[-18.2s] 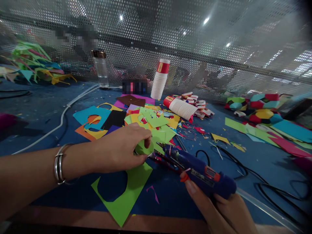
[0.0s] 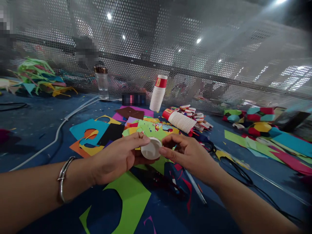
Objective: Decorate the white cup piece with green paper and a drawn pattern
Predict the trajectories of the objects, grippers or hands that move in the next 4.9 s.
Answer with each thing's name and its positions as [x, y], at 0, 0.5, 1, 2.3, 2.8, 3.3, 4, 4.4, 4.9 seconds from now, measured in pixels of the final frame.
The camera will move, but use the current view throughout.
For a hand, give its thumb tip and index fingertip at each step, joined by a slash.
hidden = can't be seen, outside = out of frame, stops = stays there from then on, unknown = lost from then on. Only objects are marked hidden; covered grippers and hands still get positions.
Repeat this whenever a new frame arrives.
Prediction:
white cup piece with green paper: [152, 149] [155, 154] [157, 153] [156, 165] [157, 163] [157, 161] [157, 151] [161, 145] [160, 136]
left hand: [152, 137]/[154, 142] [146, 142]/[148, 134] [143, 128]/[143, 128] [161, 158]/[153, 157] [166, 156]/[155, 153] [156, 150]/[152, 148] [152, 144]/[149, 146] [155, 138]/[150, 142] [158, 133]/[150, 138]
right hand: [157, 150]/[159, 150] [161, 154]/[163, 158] [162, 153]/[164, 156] [162, 160]/[159, 160] [165, 156]/[162, 159] [170, 156]/[168, 158] [172, 156]/[168, 149] [174, 152]/[170, 136] [174, 150]/[171, 139]

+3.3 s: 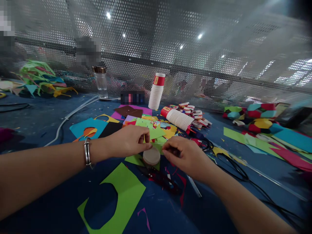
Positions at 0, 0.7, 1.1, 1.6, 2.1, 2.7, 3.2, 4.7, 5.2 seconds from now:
white cup piece with green paper: [152, 157] [152, 147] [155, 141] [154, 132] [156, 131] [158, 138] [155, 141] [149, 128] [157, 138]
left hand: [151, 146]/[147, 144] [147, 141]/[144, 143] [150, 135]/[145, 139] [152, 129]/[145, 135] [149, 128]/[144, 132] [158, 135]/[155, 132] [157, 137]/[154, 138] [151, 128]/[148, 124] [155, 143]/[156, 127]
right hand: [165, 152]/[163, 154] [166, 152]/[163, 145] [168, 148]/[165, 132] [169, 146]/[167, 135] [160, 143]/[161, 139] [162, 143]/[162, 144] [166, 139]/[167, 145] [168, 141]/[170, 144] [162, 143]/[161, 143]

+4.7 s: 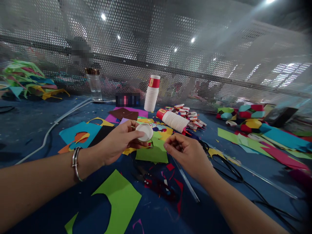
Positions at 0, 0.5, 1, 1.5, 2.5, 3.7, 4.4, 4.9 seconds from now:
white cup piece with green paper: [144, 133] [152, 142] [152, 144] [151, 154] [155, 159] [156, 159] [155, 160] [153, 161]
left hand: [147, 132]/[143, 128] [151, 148]/[151, 132] [157, 149]/[152, 133] [154, 148]/[150, 144] [155, 151]/[150, 153] [158, 150]/[154, 150] stops
right hand: [164, 145]/[166, 149] [158, 148]/[157, 148] [158, 148]/[159, 151] [156, 151]/[160, 155] [162, 143]/[163, 149] [164, 144]/[166, 150] [163, 146]/[165, 155] [164, 146]/[165, 154]

